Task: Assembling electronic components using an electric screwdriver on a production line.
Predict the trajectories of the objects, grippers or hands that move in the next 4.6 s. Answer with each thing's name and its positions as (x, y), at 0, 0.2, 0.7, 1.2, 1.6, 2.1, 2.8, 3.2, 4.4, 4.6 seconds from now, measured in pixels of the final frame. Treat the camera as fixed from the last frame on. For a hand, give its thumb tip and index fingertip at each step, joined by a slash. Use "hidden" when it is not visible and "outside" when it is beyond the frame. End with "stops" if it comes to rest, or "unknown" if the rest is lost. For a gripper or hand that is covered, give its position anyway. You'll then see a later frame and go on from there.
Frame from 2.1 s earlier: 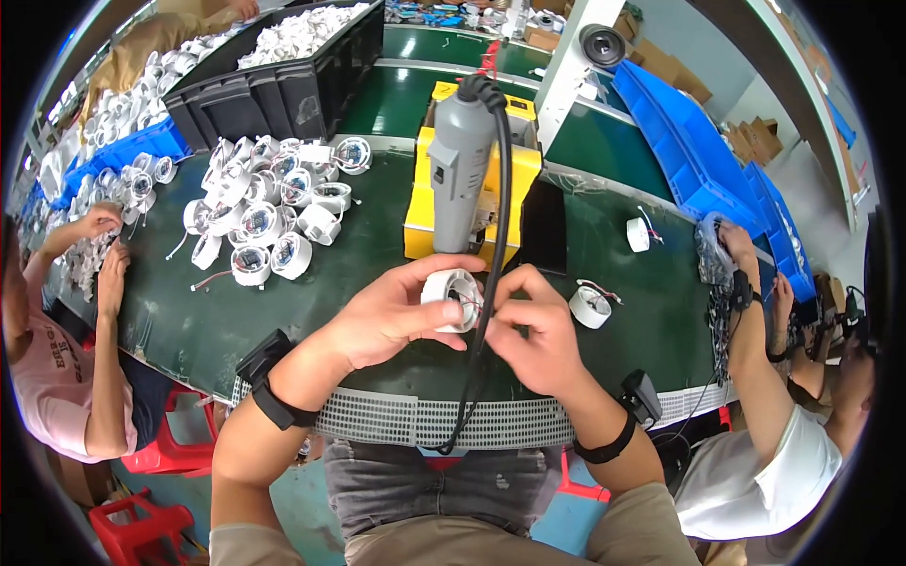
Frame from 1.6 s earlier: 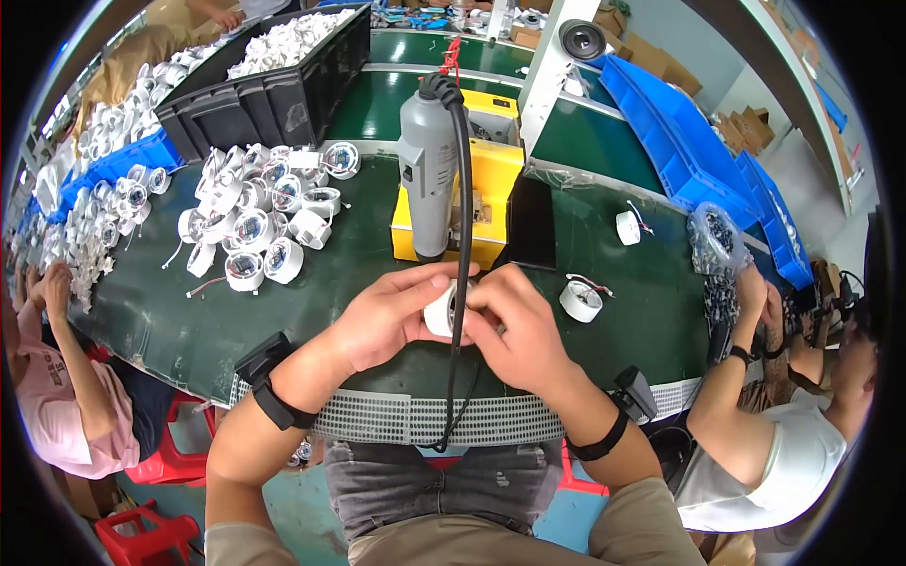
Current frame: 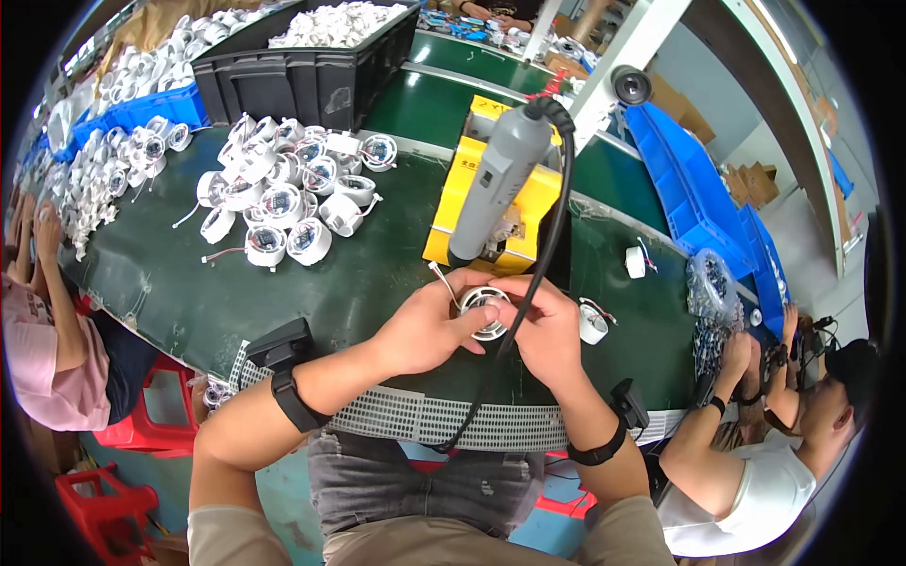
gray electric screwdriver: (498, 181) (499, 182) (607, 160) (596, 162) (584, 207) (575, 211) (571, 207) (570, 230) (435, 165) (435, 165)
round white housing with wires: (486, 313) (469, 313) (459, 301) (459, 298) (458, 296) (458, 297) (457, 296) (454, 302) (335, 251) (335, 251)
round white housing with wires: (592, 324) (592, 324) (592, 324) (592, 324) (592, 324) (592, 324) (592, 324) (592, 324) (478, 319) (469, 319)
left hand: (494, 309)/(499, 279) (479, 307)/(481, 291) (466, 292)/(472, 285) (463, 288)/(469, 281) (461, 286)/(471, 283) (465, 285)/(472, 282) (466, 283)/(473, 284) (455, 291)/(467, 288) (482, 289)/(503, 300) (473, 281)/(495, 293)
right hand: (499, 307)/(507, 272) (467, 239)/(510, 186) (569, 153)/(581, 135) (544, 165)/(557, 149) (533, 216)/(545, 188) (529, 217)/(537, 190) (525, 216)/(533, 190) (515, 250)/(521, 214) (513, 294)/(500, 288) (511, 301)/(507, 304)

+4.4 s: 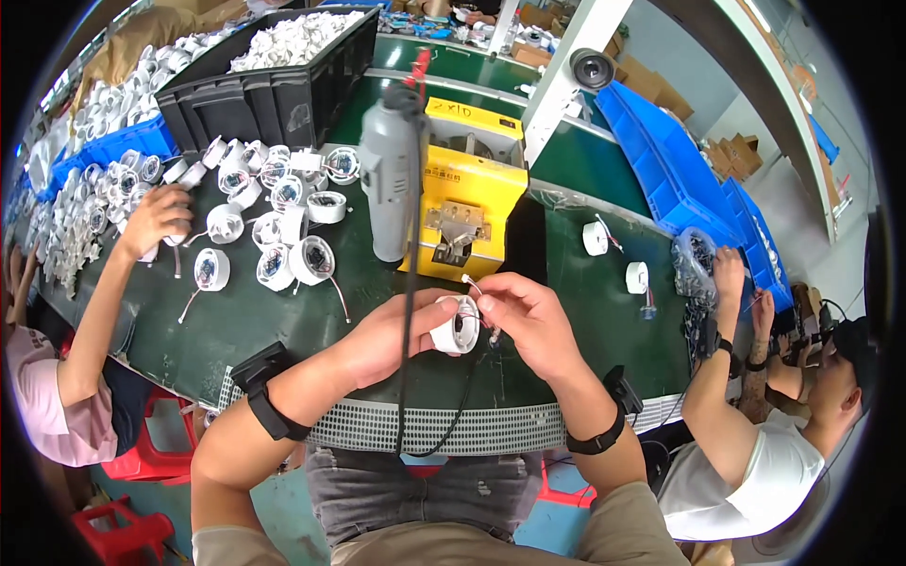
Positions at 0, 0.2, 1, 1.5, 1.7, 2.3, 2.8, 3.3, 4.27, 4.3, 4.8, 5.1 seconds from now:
gray electric screwdriver: (389, 173) (389, 173) (389, 173) (389, 173) (389, 173) (389, 173) (540, 168) (560, 154) (520, 212) (521, 211) (496, 220) (382, 176)
round white housing with wires: (456, 324) (448, 323) (436, 308) (466, 313) (463, 319) (467, 321) (440, 310) (440, 308) (437, 306) (437, 306) (371, 280) (319, 248)
left hand: (452, 295)/(477, 304) (442, 289)/(469, 297) (397, 273)/(429, 270) (447, 296)/(469, 273) (447, 306)/(467, 275) (471, 330)/(474, 282) (447, 302)/(451, 297) (439, 299)/(441, 290) (436, 297)/(440, 292) (436, 297)/(440, 291) (362, 275)/(363, 250) (283, 217)/(250, 169)
right hand: (485, 298)/(473, 292) (485, 304)/(481, 308) (470, 322)/(473, 298) (502, 317)/(483, 303) (482, 324)/(479, 300) (479, 314)/(487, 290) (456, 198)/(511, 146) (504, 159)/(537, 131) (470, 232)/(494, 191) (469, 232)/(493, 192) (548, 278)/(535, 214) (623, 272)/(652, 273)

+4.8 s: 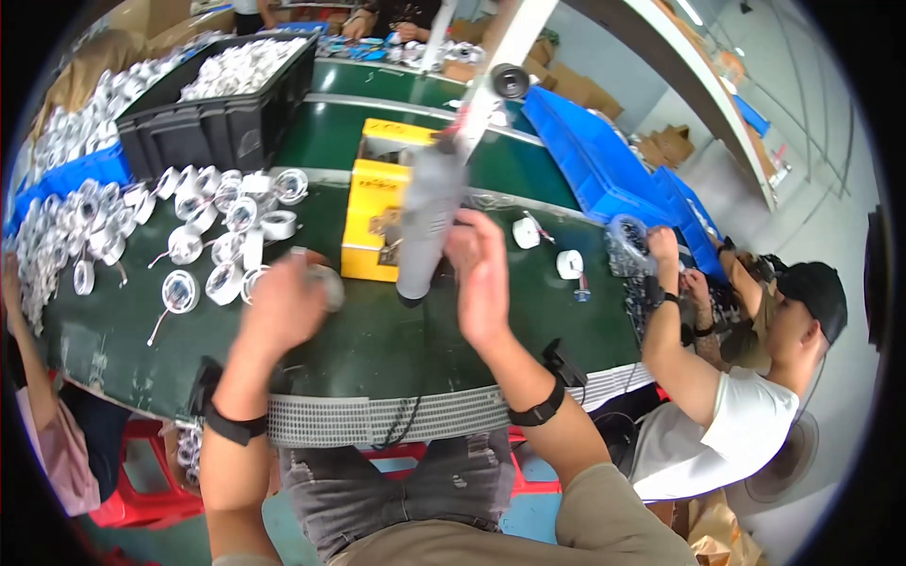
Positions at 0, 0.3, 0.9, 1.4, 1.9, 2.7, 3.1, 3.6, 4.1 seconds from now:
gray electric screwdriver: (429, 215) (332, 186) (332, 186) (332, 186) (332, 186) (332, 186) (332, 186) (372, 180) (470, 148)
round white housing with wires: (323, 289) (274, 261) stops
round white housing with wires: (569, 263) (567, 261) (408, 320) (390, 323) (389, 328) (413, 323) (421, 319) (386, 315) (393, 307)
left hand: (314, 284)/(313, 262) (242, 233)/(212, 188) (417, 307)/(427, 296) (386, 279)/(409, 304) (384, 276)/(406, 316) (411, 303)/(431, 286) (417, 309)/(430, 276) (392, 302)/(397, 295) (389, 300)/(395, 293)
right hand: (480, 263)/(465, 213) (558, 262)/(586, 260) (428, 343)/(436, 279) (436, 322)/(431, 321) (413, 341)/(426, 340) (429, 326)/(424, 307) (424, 318)/(440, 283) (352, 241)/(392, 185) (441, 156)/(460, 136)

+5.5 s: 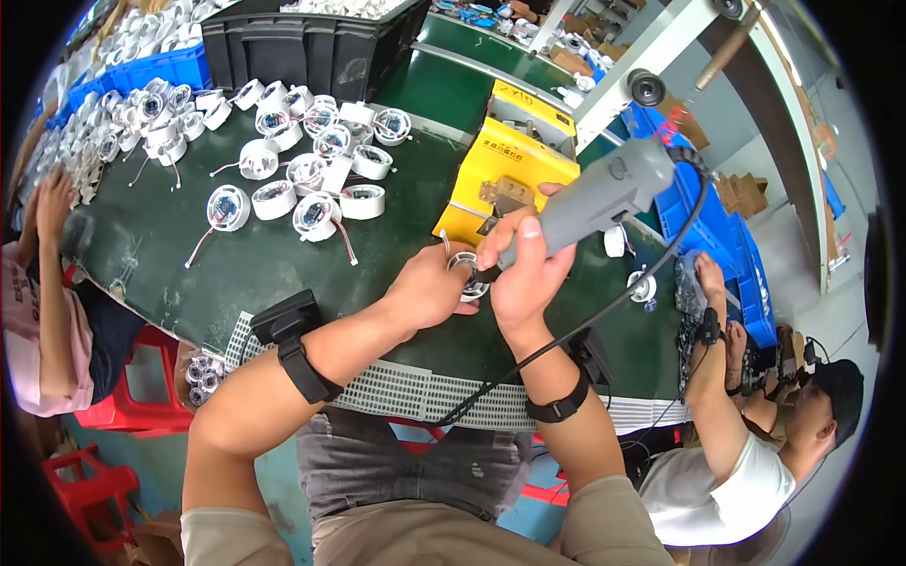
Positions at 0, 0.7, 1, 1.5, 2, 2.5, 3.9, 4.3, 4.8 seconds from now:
gray electric screwdriver: (587, 202) (463, 128) (463, 128) (463, 128) (463, 128) (463, 128) (463, 128) (625, 164) (625, 146)
round white housing with wires: (469, 276) (238, 157) stops
round white housing with wires: (641, 287) (627, 295) (521, 342) (496, 292) (497, 283) (503, 271) (491, 288) (470, 286) (467, 281)
left hand: (468, 264)/(478, 264) (442, 266)/(436, 233) (513, 299)/(533, 322) (504, 294)/(509, 265) (477, 247)/(495, 250) (466, 244)/(486, 241) (488, 286)/(496, 267) (474, 282)/(482, 271) (470, 278)/(474, 266)
right hand: (531, 214)/(543, 184) (618, 296)/(635, 285) (489, 357)/(531, 330) (522, 290)/(515, 284) (502, 301)/(506, 303) (525, 290)/(534, 277) (513, 245)/(556, 199) (578, 167)/(586, 130) (596, 139)/(583, 127)

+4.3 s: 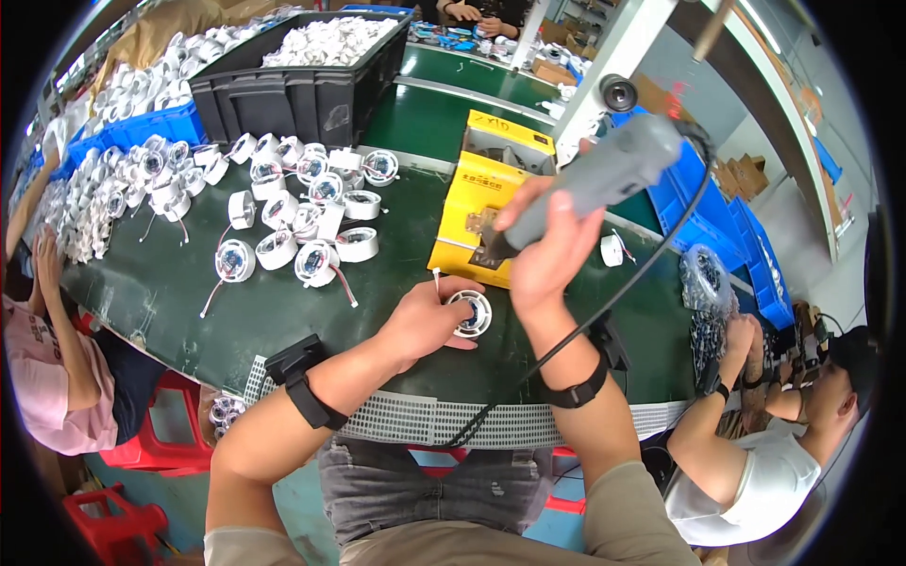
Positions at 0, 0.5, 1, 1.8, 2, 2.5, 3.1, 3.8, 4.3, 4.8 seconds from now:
gray electric screwdriver: (595, 181) (596, 162) (598, 160) (594, 209) (578, 213) (646, 132) (605, 162) (600, 154) (600, 153) (592, 162)
round white housing with wires: (469, 314) (468, 311) (468, 310) (457, 296) stops
left hand: (474, 309)/(483, 297) (471, 305)/(475, 293) (471, 304)/(474, 294) (457, 289)/(462, 281) stops
right hand: (553, 190)/(560, 148) (570, 157)/(559, 146) (568, 150)/(557, 142) (563, 202)/(543, 188) (548, 209)/(532, 194) (638, 106)/(625, 94) (586, 152)/(562, 143) (576, 151)/(554, 143) (576, 144)/(553, 140) (565, 156)/(545, 155)

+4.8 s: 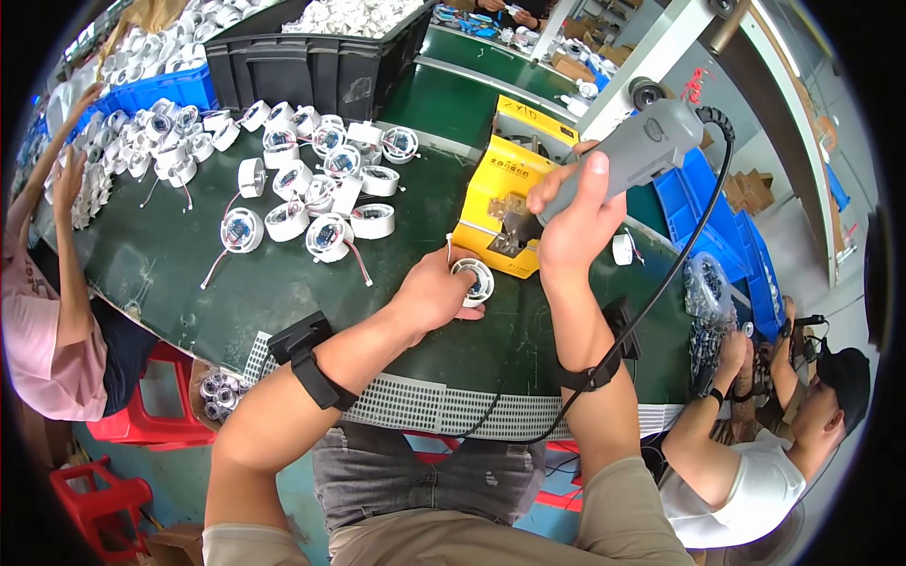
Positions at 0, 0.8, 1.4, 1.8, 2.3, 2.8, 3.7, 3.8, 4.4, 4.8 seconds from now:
gray electric screwdriver: (623, 161) (589, 200) (494, 168) (494, 168) (494, 168) (494, 168) (494, 168) (494, 168) (494, 168) (509, 169)
round white housing with wires: (471, 282) (470, 282) (361, 203) (332, 215) (295, 230) stops
round white housing with wires: (623, 248) (623, 248) (623, 248) (617, 240) (493, 312) (483, 307) (502, 301) (510, 304) (518, 314) (477, 302)
left hand: (473, 274)/(479, 269) (472, 275)/(477, 267) (357, 205)/(341, 173) (402, 230)/(404, 220) (499, 289)/(511, 289) (478, 258)/(500, 293) (499, 274)/(506, 262) (506, 287)/(514, 266) (520, 310)/(524, 265) (490, 300)/(489, 276)
right hand: (601, 152)/(577, 148) (567, 201)/(536, 189) (591, 223)/(574, 205) (599, 253)/(620, 236) (509, 338)/(509, 295) (519, 322)/(520, 339) (544, 312)/(540, 298) (540, 312)/(530, 296) (524, 316)/(539, 285) (469, 233)/(517, 175)

